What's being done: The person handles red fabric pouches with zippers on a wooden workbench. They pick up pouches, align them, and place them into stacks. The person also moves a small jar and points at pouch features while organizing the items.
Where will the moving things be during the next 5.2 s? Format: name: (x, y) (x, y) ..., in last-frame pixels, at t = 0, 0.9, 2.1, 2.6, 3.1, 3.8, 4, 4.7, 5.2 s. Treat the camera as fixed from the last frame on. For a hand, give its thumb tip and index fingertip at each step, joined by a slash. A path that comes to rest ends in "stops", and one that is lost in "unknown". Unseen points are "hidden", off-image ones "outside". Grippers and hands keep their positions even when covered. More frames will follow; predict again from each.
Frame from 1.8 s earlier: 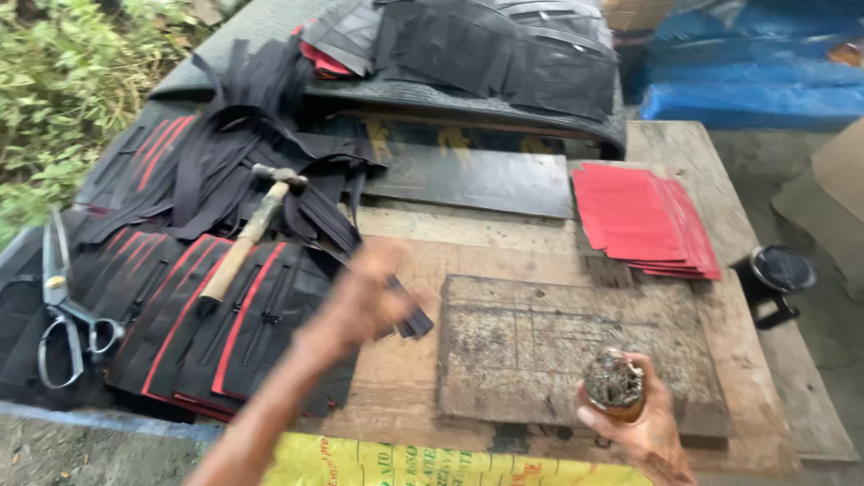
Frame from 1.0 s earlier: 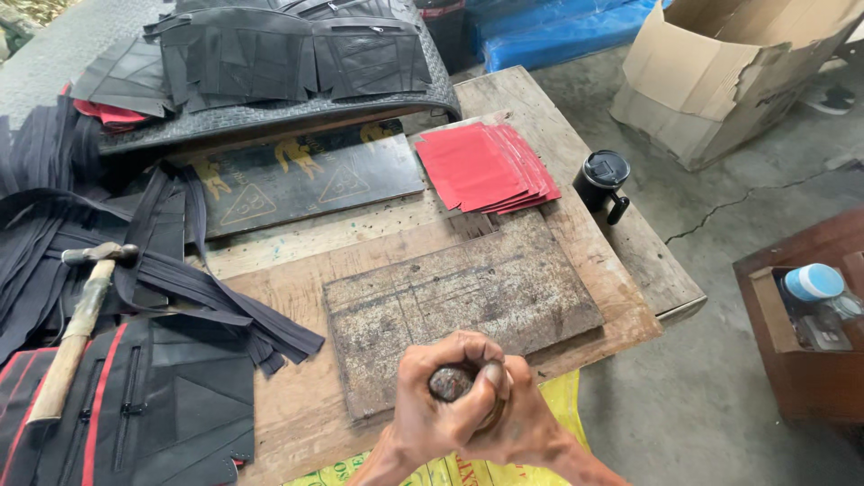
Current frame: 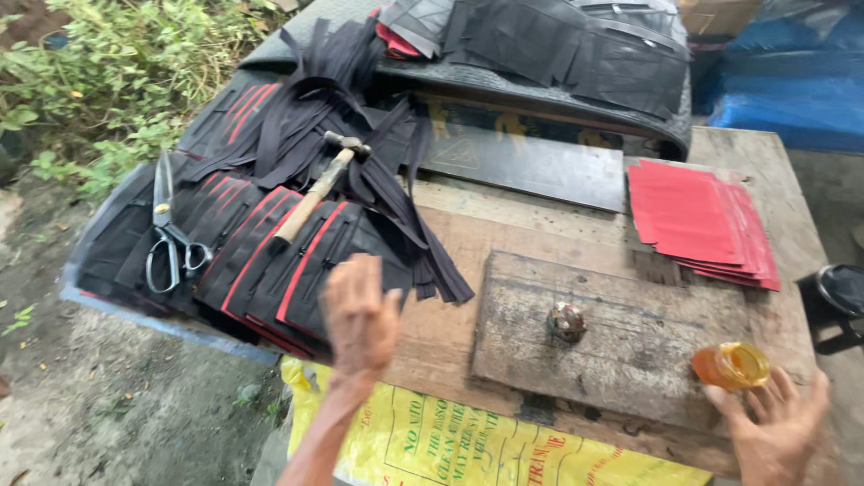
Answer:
crusty round jar lid: (566, 323) (566, 323) (566, 323) (566, 323) (573, 373) outside outside (821, 438) (821, 438)
wooden-handled hammer: (317, 189) (317, 189) (281, 171) (325, 174) stops
pouch panel with black front and plain red back: (337, 277) (357, 272) (433, 328) (441, 321) (458, 291) (547, 342) (551, 339) (518, 285) (518, 285)
red pouch panel with black zipper: hidden hidden hidden hidden (507, 362) (507, 362) (507, 362) (507, 362) (492, 336)
left hand: (397, 296)/(374, 260) (338, 290)/(324, 278) (314, 200)/(303, 194) (420, 323)/(393, 275) (427, 307)/(420, 290) (504, 345)/(476, 287) (503, 339)/(486, 291) (456, 326)/(422, 276) (410, 305)/(390, 279)
right hand: (717, 393)/(812, 375) (722, 411)/(779, 406) (728, 411)/(763, 409) (713, 423)/(741, 407) (549, 380)/(566, 337) (853, 459)/outside (839, 438)/outside (852, 462)/outside (656, 421)/(670, 395)

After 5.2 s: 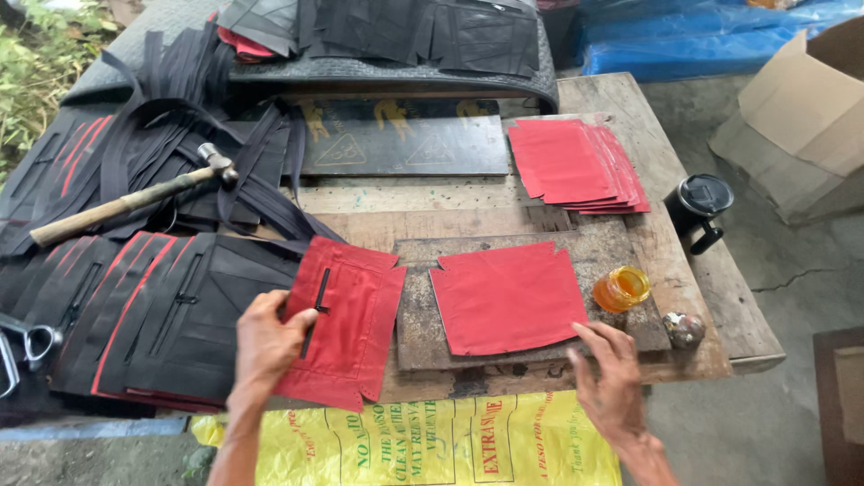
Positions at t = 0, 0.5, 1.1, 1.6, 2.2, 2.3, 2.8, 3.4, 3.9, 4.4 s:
red pouch panel with black zipper: (340, 321) (469, 294) (510, 263) (527, 299) (542, 306) (539, 307) (536, 311) (533, 314) (531, 305) (531, 300)
left hand: (317, 308)/(291, 287) (440, 324)/(406, 288) (447, 285)/(397, 239) (461, 309)/(446, 284) (473, 320)/(468, 291) stops
right hand: (569, 352)/(576, 325) (652, 297)/(643, 275) (665, 310)/(627, 289) (682, 319)/(654, 294) (633, 384)/(627, 347) (622, 406)/(615, 351) (607, 414)/(606, 346) (586, 420)/(574, 352) (614, 391)/(595, 344) (633, 384)/(607, 329)

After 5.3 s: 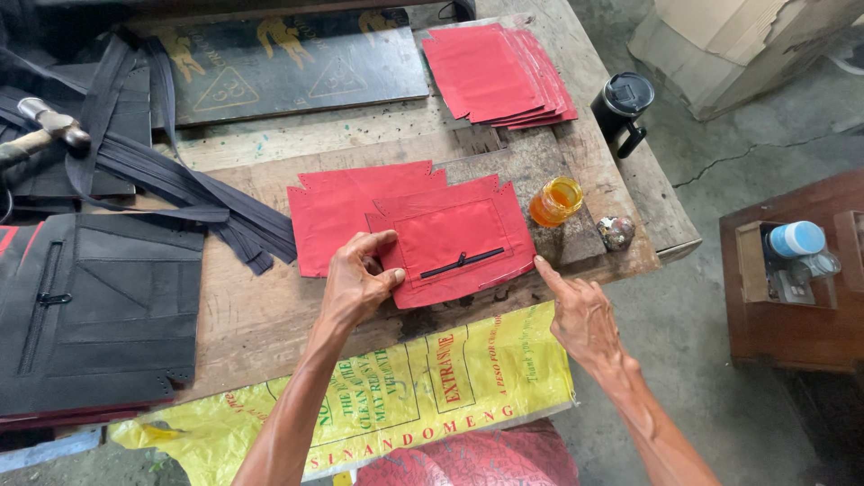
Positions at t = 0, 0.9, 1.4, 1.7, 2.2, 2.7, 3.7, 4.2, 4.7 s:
right hand: (566, 301)/(542, 256) (595, 214)/(561, 191) (603, 221)/(571, 201) (673, 216)/(667, 216) (536, 330)/(537, 265) (512, 345)/(507, 274) (458, 360)/(431, 295) (443, 361)/(412, 293) (455, 309)/(424, 300)

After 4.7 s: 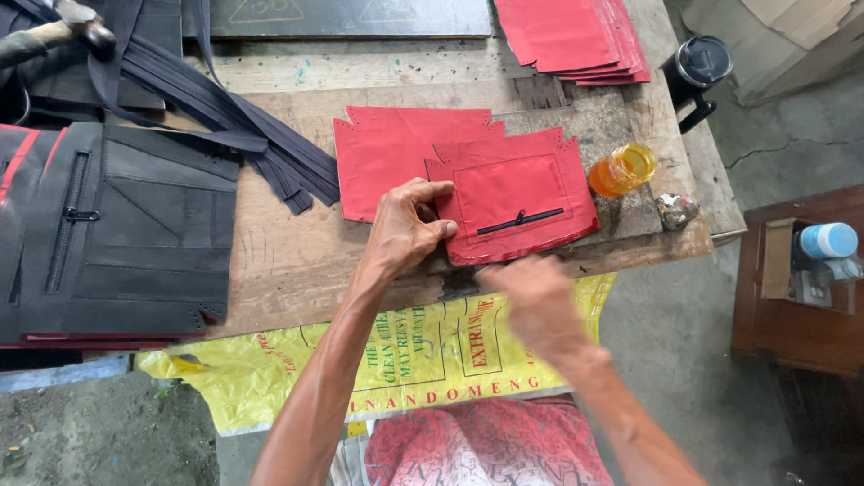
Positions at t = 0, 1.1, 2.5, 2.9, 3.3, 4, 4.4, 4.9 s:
right hand: (508, 281)/(478, 268) (745, 207)/(746, 205) (526, 305)/(509, 253) (521, 312)/(507, 254) (524, 316)/(501, 255) (502, 317)/(476, 258) (478, 318)/(451, 253) (613, 275)/(595, 226)

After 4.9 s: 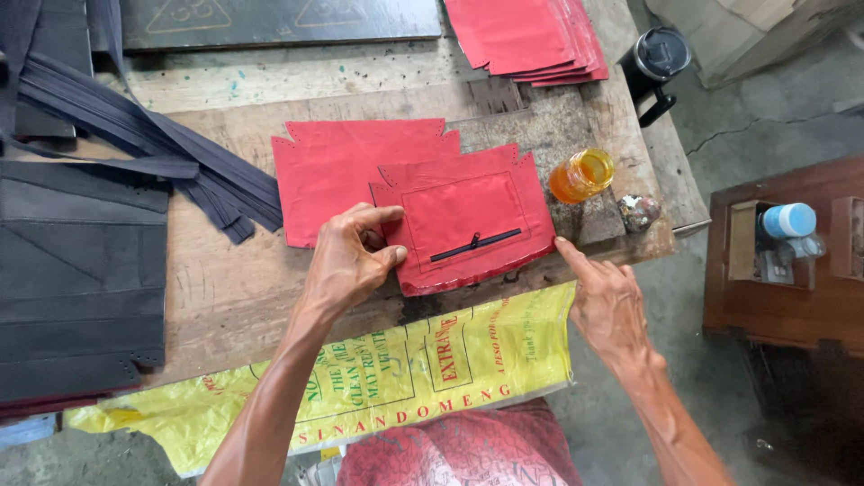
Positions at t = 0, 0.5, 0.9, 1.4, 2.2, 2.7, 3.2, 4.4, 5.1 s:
pouch panel with black front and plain red back: (333, 166) (333, 166) (333, 166) (333, 166) (333, 166) (333, 166) (333, 166) (398, 206) (423, 175)
red pouch panel with black zipper: (466, 219) (465, 213) (465, 215) (466, 214) (466, 218) outside outside outside outside
left hand: (401, 251)/(399, 211) (402, 243)/(399, 196) (399, 225)/(396, 197) (397, 209)/(391, 182) (402, 198)/(408, 181) (403, 54)/outside (473, 42)/(464, 10) (354, 191)/(366, 114) (363, 189)/(362, 151)
right hand: (585, 284)/(564, 235) (583, 294)/(559, 235) (533, 325)/(515, 265) (512, 325)/(479, 273) (506, 343)/(471, 285) (647, 238)/(679, 189) (594, 243)/(625, 198) (639, 206)/(617, 171) (644, 197)/(617, 166)

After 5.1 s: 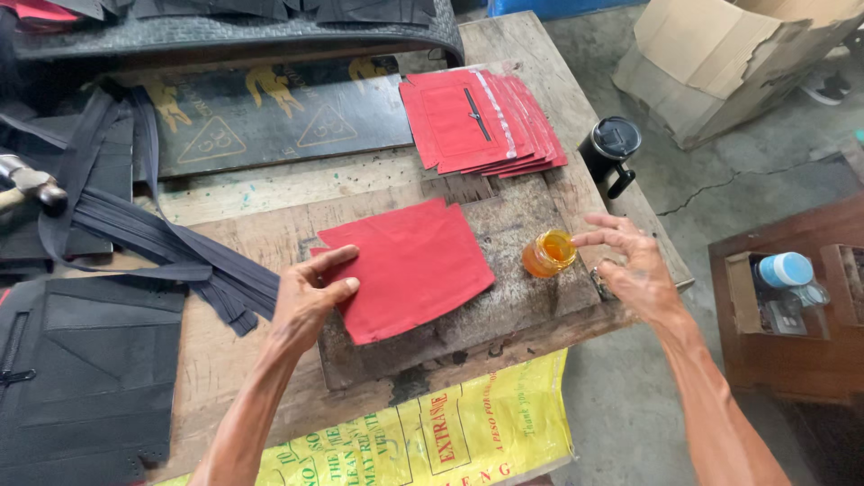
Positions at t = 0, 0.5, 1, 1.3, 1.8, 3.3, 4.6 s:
pouch panel with black front and plain red back: (408, 270) (454, 291) (452, 297) (450, 294) (451, 294) (449, 294) (435, 291)
left hand: (356, 287)/(355, 254) (413, 316)/(409, 265) (411, 321)/(409, 269) (412, 321)/(409, 269) (409, 316)/(408, 269) (408, 317)/(409, 270) (402, 339)/(394, 278)
right hand: (604, 273)/(575, 248) (708, 297)/(714, 291) (556, 385)/(546, 315) (557, 380)/(538, 312) (539, 392)/(536, 317) (557, 362)/(533, 309) (461, 381)/(445, 334)

